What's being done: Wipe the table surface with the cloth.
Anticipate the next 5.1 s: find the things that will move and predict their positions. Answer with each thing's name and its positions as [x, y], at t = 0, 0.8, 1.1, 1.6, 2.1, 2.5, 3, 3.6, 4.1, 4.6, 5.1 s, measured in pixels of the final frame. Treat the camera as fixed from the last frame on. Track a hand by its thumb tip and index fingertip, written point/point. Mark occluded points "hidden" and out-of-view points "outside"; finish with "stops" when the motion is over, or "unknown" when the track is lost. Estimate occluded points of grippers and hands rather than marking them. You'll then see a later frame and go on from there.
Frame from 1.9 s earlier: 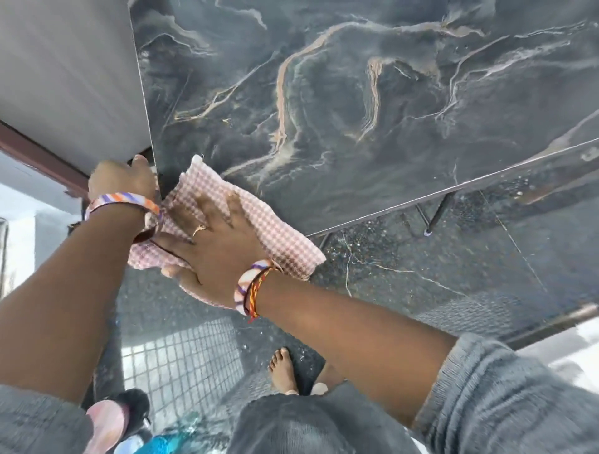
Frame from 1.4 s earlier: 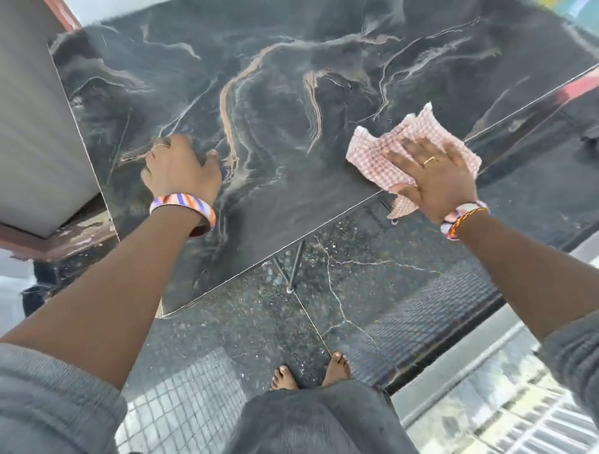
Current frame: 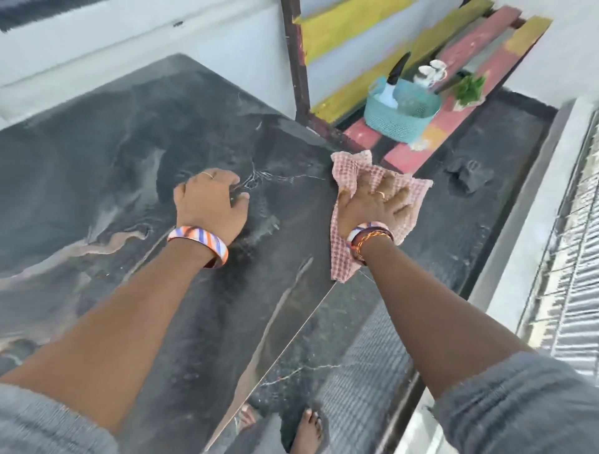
red and white checkered cloth: [373, 206] [254, 124] [216, 103] [202, 84] [79, 143] [64, 160] [202, 87] [136, 162] [92, 140] [197, 80] [166, 91]
left hand: [242, 191]/[236, 178] [160, 98]/[141, 86] [129, 100]/[105, 89] [67, 125]/[41, 120] outside outside [99, 116]/[79, 113] [16, 147]/[6, 142] outside [60, 105]/[47, 105] [87, 101]/[68, 99]
right hand: [349, 190]/[369, 172] [229, 85]/[243, 90] [192, 63]/[204, 68] [170, 65]/[180, 49] [5, 143]/[10, 115] outside [176, 69]/[176, 56] [70, 175]/[56, 153] [28, 145]/[19, 124] [161, 72]/[158, 59] [123, 91]/[107, 76]

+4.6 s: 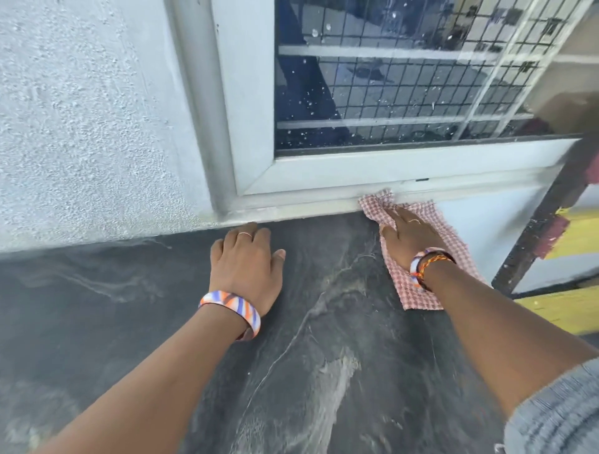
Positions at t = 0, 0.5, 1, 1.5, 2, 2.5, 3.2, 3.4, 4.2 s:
red and white checkered cloth: [419, 248] [378, 247] [468, 328] [415, 248] [416, 251] [366, 327] [342, 410] outside outside
left hand: [278, 246]/[265, 232] [304, 247]/[286, 231] [335, 276]/[321, 256] [360, 245]/[344, 228] [300, 266]/[285, 247] [241, 316]/[244, 290] [172, 370]/[186, 339] [150, 371]/[166, 336] outside
right hand: [384, 225]/[384, 206] [336, 232]/[328, 208] [456, 275]/[462, 260] [386, 218]/[391, 199] [371, 229]/[376, 209] [316, 305]/[312, 270] [277, 371]/[294, 322] outside/[195, 398] outside

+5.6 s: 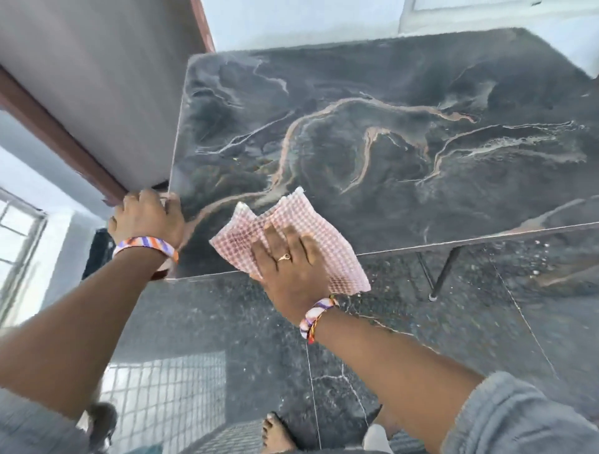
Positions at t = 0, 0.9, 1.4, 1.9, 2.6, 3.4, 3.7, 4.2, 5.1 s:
red and white checkered cloth: [292, 243] [221, 157] [217, 82] [323, 73] [225, 78] [467, 72] [490, 100] [287, 135] [497, 184]
left hand: [168, 195]/[153, 204] [143, 134]/[158, 162] [178, 98]/[181, 125] [177, 96]/[182, 126] [176, 94]/[182, 124] [356, 75]/[354, 64] [341, 77]/[336, 65] [216, 138]/[202, 132] [425, 159]/[391, 164]
right hand: [268, 265]/[264, 246] [166, 154]/[172, 156] [187, 67]/[181, 67] [304, 56]/[298, 45] [200, 66]/[195, 54] [448, 54]/[456, 46] [471, 80]/[492, 75] [259, 120]/[267, 101] [471, 160]/[469, 139]

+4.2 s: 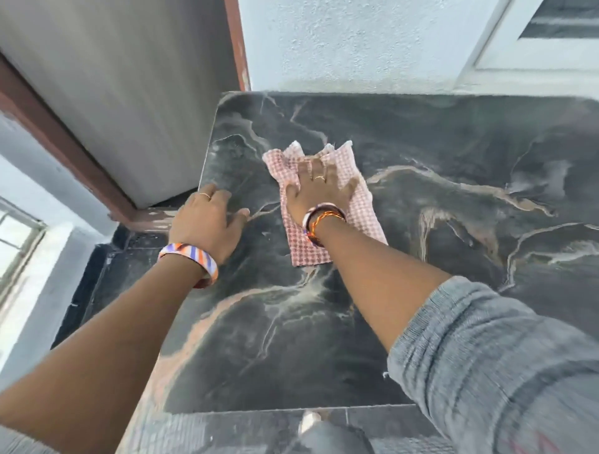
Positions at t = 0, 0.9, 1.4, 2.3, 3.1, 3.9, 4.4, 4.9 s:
red and white checkered cloth: [323, 201] [568, 298] outside [271, 349] [451, 162] outside outside outside
left hand: [242, 208]/[226, 195] [513, 287]/[454, 268] outside [167, 281]/[167, 304] [464, 136]/[445, 141] outside outside outside
right hand: [294, 183]/[304, 160] [550, 269]/[545, 239] outside [246, 405]/[222, 375] [441, 140]/[434, 122] outside outside outside

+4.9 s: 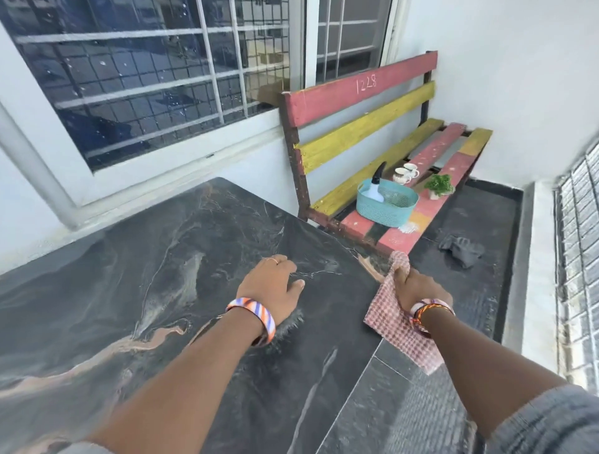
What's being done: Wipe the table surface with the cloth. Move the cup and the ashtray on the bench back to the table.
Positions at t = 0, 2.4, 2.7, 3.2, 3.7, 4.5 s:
red and white checkered cloth: [401, 316] [405, 203] stops
white ceramic cup: [401, 175] [401, 175] [401, 175] [402, 174] [402, 142] [286, 199]
white ceramic cup: [411, 171] [411, 171] [411, 171] [407, 170] [412, 133] [325, 172]
left hand: [300, 277]/[295, 262] [404, 181]/[403, 176] [404, 160]/[402, 163] [409, 178]/[394, 172] [407, 147]/[393, 140] [298, 193]/[267, 185]
right hand: [400, 264]/[407, 277] [408, 179]/[405, 183] [416, 157]/[405, 158] [412, 174]/[402, 166] [407, 138]/[404, 134] [307, 179]/[290, 169]

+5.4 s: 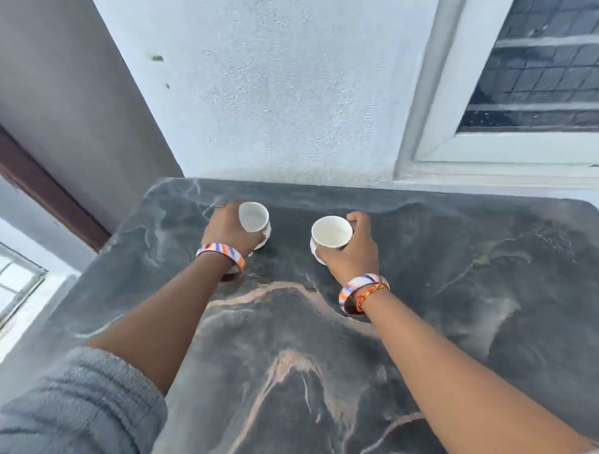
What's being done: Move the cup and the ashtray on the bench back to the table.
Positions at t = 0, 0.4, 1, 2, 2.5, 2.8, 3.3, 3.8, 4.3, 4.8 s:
white ceramic cup: [254, 223] [183, 185] [185, 173] hidden hidden hidden hidden hidden hidden hidden
white ceramic cup: [330, 238] [210, 183] [194, 165] [330, 260] hidden hidden hidden hidden hidden hidden
left hand: [268, 226]/[252, 207] [193, 183]/[175, 170] [194, 178]/[171, 164] outside outside outside outside outside outside outside
right hand: [311, 242]/[342, 220] [215, 193]/[233, 185] [200, 185]/[222, 167] outside unknown

